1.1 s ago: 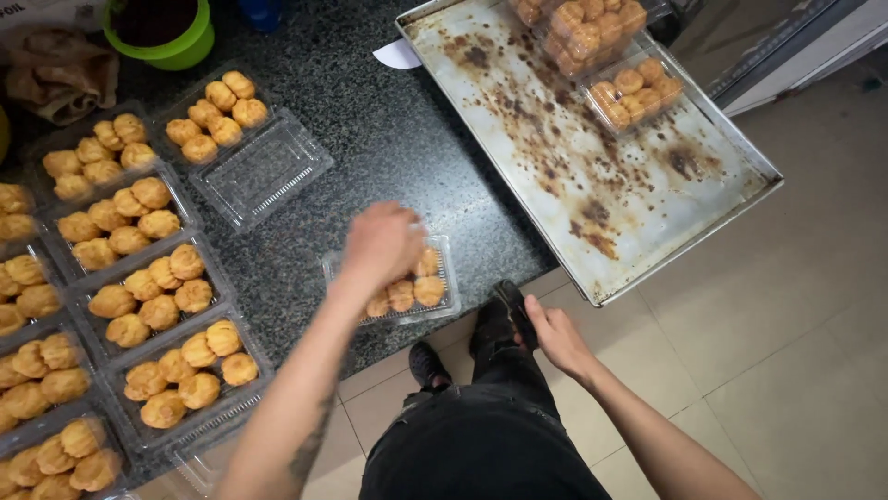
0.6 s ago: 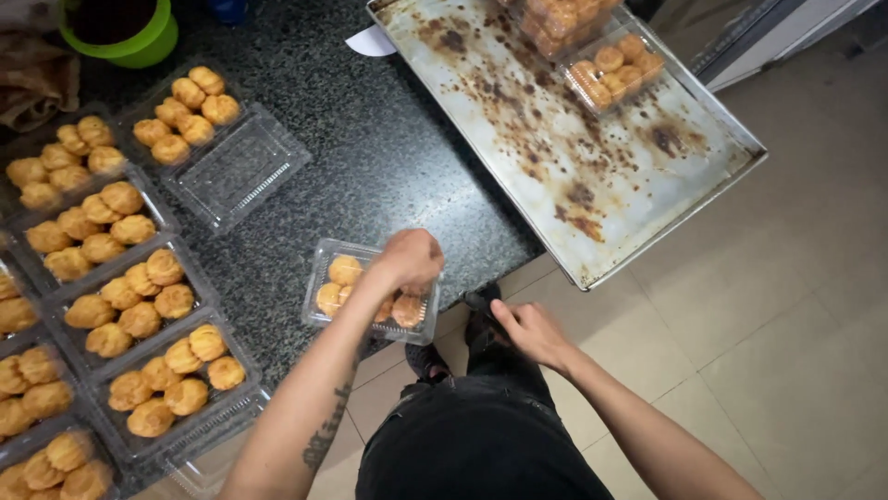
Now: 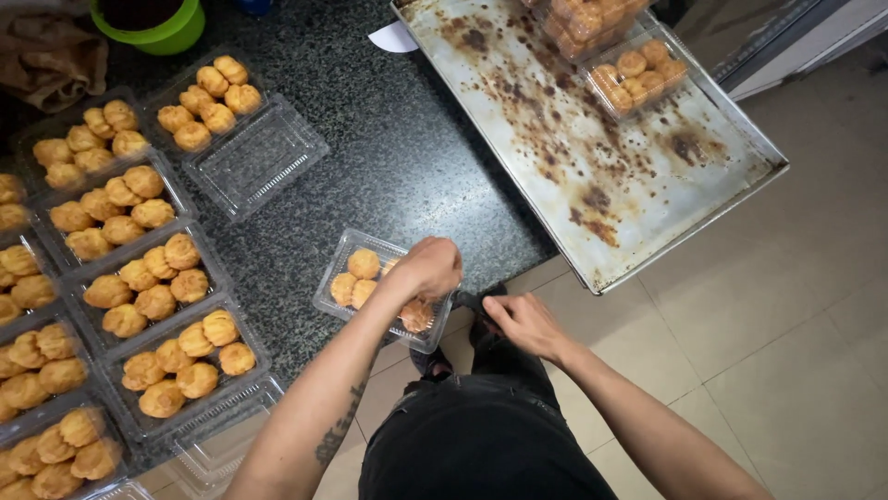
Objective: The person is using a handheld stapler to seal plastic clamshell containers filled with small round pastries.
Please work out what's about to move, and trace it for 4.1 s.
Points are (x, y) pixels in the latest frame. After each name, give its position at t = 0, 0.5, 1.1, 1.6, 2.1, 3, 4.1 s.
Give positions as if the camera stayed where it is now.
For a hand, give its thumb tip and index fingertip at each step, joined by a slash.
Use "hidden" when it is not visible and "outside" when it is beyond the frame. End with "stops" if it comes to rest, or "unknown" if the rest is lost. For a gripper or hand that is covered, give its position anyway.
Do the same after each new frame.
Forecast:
black handheld stapler: (481, 308) (478, 306) (494, 301) (451, 259) (487, 234) (719, 116) (795, 87)
clear clamshell container of pastries: (384, 290) (382, 290) (385, 288) (383, 283) (421, 246) (576, 123) (660, 46)
left hand: (461, 275)/(456, 283) (463, 276)/(458, 283) (407, 253)/(405, 235) (379, 305)/(361, 318) (366, 250)/(347, 222) (552, 147)/(528, 149) (469, 142)/(464, 151)
right hand: (482, 298)/(497, 332) (481, 296)/(493, 330) (501, 284)/(506, 330) (468, 238)/(441, 278) (510, 209)/(473, 250) (763, 90)/(685, 103) (844, 76)/(762, 82)

